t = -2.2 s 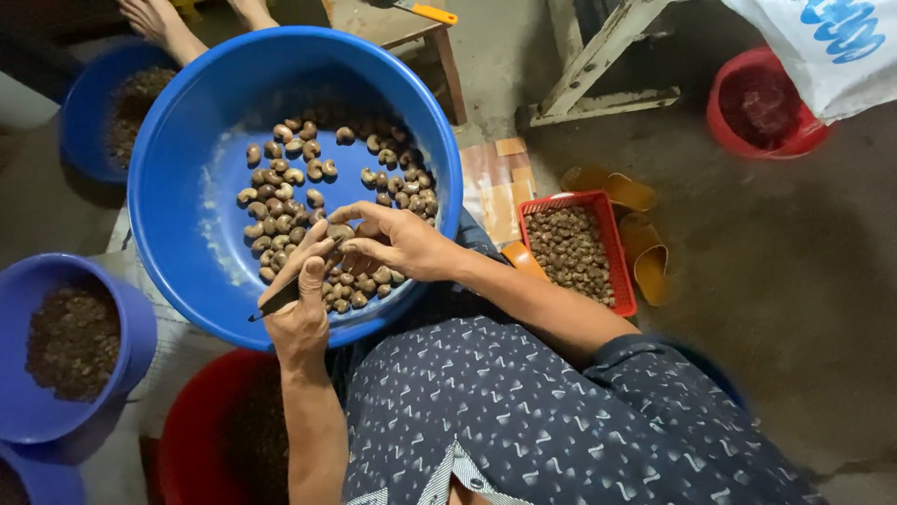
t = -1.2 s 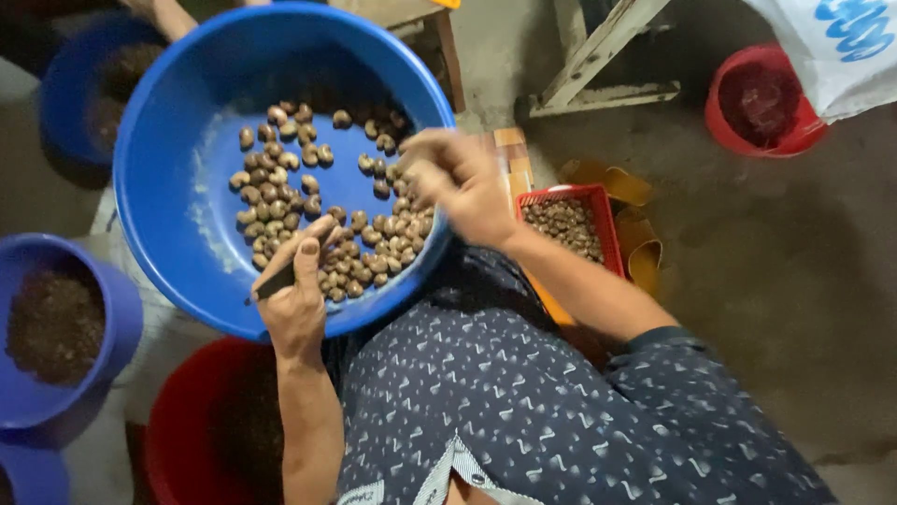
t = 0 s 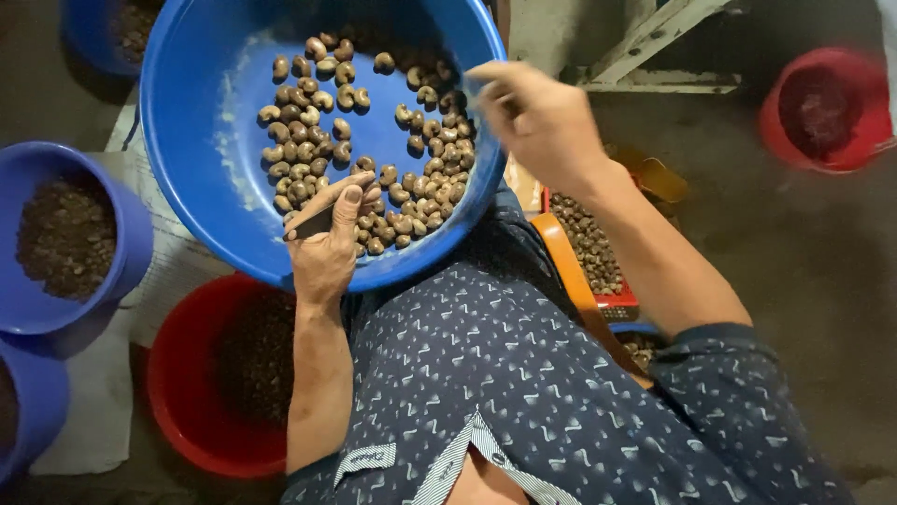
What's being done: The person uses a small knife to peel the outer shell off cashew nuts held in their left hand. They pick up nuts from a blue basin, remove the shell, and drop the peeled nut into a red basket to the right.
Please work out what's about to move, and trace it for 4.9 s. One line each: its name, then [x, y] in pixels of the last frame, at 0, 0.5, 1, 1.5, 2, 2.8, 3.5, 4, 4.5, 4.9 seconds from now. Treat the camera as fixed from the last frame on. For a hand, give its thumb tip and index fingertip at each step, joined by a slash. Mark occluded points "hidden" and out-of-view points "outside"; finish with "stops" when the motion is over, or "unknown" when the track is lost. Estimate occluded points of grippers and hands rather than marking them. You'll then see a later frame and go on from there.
right hand: [484, 101]/[469, 69] [434, 155]/[434, 153] [431, 158]/[428, 154] [385, 192]/[373, 174] [388, 191]/[380, 175] stops

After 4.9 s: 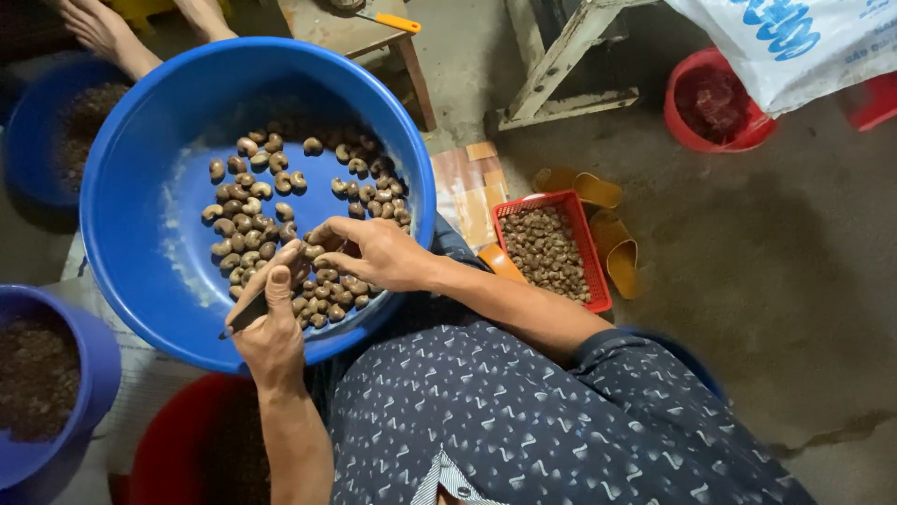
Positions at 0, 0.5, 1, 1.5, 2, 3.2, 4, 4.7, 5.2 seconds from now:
small dark knife: [251, 311] [252, 311] [252, 309] [246, 315] [247, 308] [218, 313] [193, 197] [189, 226] [251, 304]
brown cashew nut: [313, 251] [310, 248] [306, 242] [304, 243] [324, 214] hidden hidden hidden hidden
brown cashew nut: hidden hidden hidden hidden hidden hidden hidden [276, 151] [297, 238]
left hand: [275, 267]/[289, 250] [280, 267]/[290, 249] [284, 264]/[294, 248] [273, 273]/[289, 251] [272, 266]/[288, 246] [242, 266]/[263, 250] [214, 170]/[215, 160] [203, 184]/[206, 168] [271, 254]/[277, 231]
right hand: [324, 253]/[315, 241] [322, 251]/[315, 243] [326, 241]/[317, 244] [320, 236]/[310, 254] [336, 220]/[322, 213] [520, 168]/[530, 155] [316, 139]/[315, 134] [271, 173]/[269, 160] [309, 238]/[291, 225]

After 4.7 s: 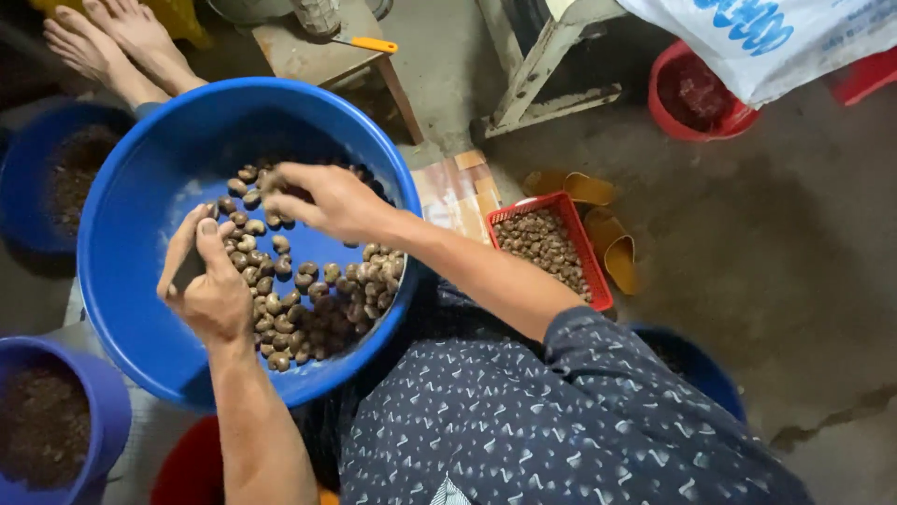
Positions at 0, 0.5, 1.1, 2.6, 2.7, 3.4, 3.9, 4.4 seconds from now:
small dark knife: [191, 267] [258, 339] [261, 346] [253, 349] [257, 348] stops
brown cashew nut: [271, 184] [298, 268] stops
left hand: [201, 224]/[203, 207] [274, 287]/[278, 264] [276, 294]/[279, 273] [273, 300]/[282, 278] [278, 301]/[286, 278] stops
right hand: [267, 206]/[264, 192] [309, 267]/[291, 256] [308, 281]/[295, 260] [312, 274]/[294, 252] stops

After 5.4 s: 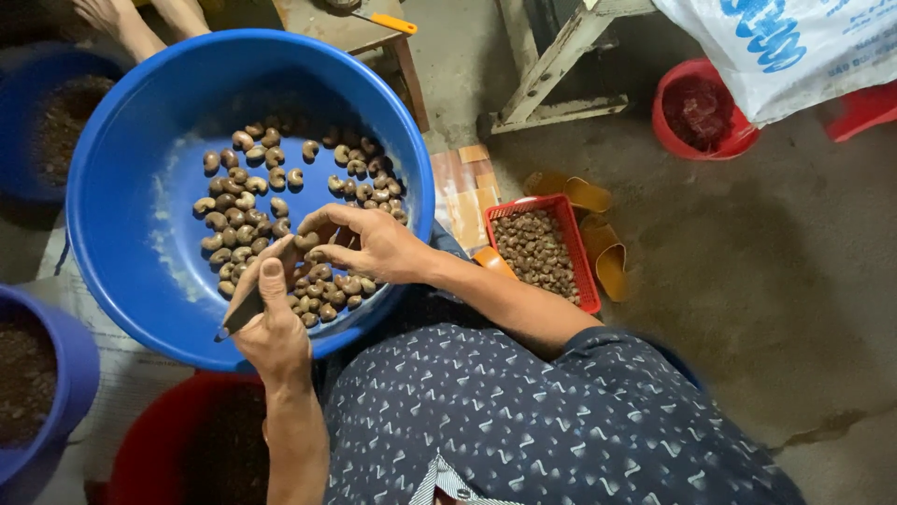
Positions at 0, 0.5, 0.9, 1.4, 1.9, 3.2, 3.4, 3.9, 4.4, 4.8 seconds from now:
small dark knife: [247, 310] [250, 310] [249, 310] [252, 308] [252, 309] [252, 310] [256, 307] [238, 306] [180, 332] [188, 323]
left hand: [266, 263]/[280, 243] [275, 261]/[284, 243] [271, 262]/[282, 242] [277, 261]/[287, 242] [277, 261]/[286, 244] [277, 265]/[287, 245] [282, 260]/[290, 239] [267, 260]/[283, 242] [206, 281]/[206, 266] [212, 275]/[210, 259]
right hand: [317, 247]/[299, 226] [317, 247]/[301, 228] [319, 246]/[303, 226] [318, 248]/[303, 230] [319, 247]/[305, 230] [320, 245]/[301, 226] [321, 245]/[306, 224] [349, 207]/[347, 175] [543, 214]/[551, 208] [479, 130]/[481, 102]

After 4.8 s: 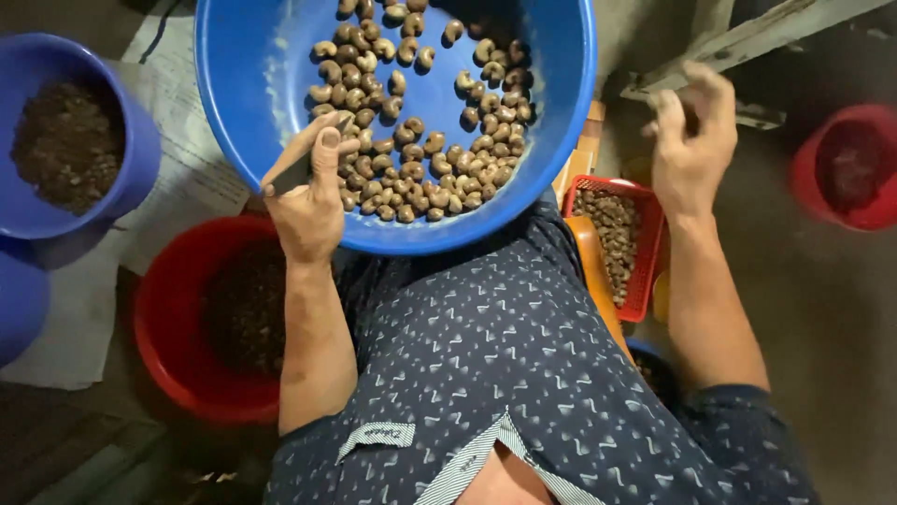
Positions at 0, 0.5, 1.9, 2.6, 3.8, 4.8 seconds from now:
small dark knife: [293, 175] [294, 183] [349, 191] [349, 193] stops
left hand: [334, 135]/[335, 117] [329, 139]/[336, 125] [398, 168]/[413, 151] [407, 171]/[416, 157] [407, 167]/[421, 150] [411, 175]/[424, 160]
right hand: [664, 100]/[688, 70] [383, 104]/[387, 104] [436, 172]/[427, 139] [431, 177]/[423, 140] [442, 170]/[430, 129] [449, 177]/[436, 152]

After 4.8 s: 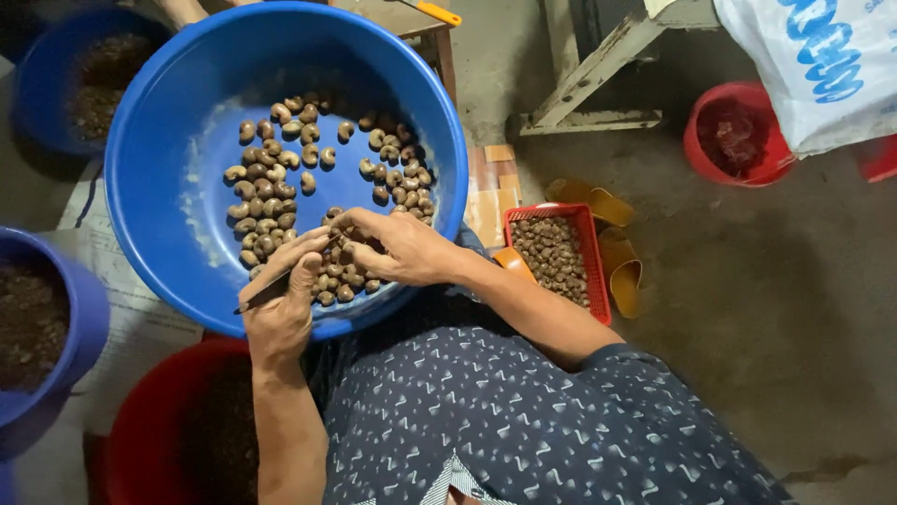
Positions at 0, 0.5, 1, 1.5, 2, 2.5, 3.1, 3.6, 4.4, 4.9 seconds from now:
small dark knife: [269, 292] [274, 293] [268, 296] [266, 293] [268, 296] [248, 290] [211, 308] [194, 311] [211, 302] [219, 297]
left hand: [316, 255]/[326, 240] [324, 259]/[329, 240] [317, 256]/[326, 239] [315, 259]/[321, 242] [316, 259]/[320, 246] [292, 249]/[294, 235] [237, 264]/[243, 241] [214, 258]/[222, 239] [229, 253]/[234, 234] [240, 249]/[249, 234]
right hand: [352, 247]/[337, 229] [358, 231]/[324, 218] [350, 248]/[326, 224] [345, 244]/[325, 231] [347, 248]/[334, 239] [521, 148]/[520, 150] [527, 159]/[527, 143] [293, 222]/[277, 231] [276, 252]/[275, 255] [313, 233]/[300, 215]

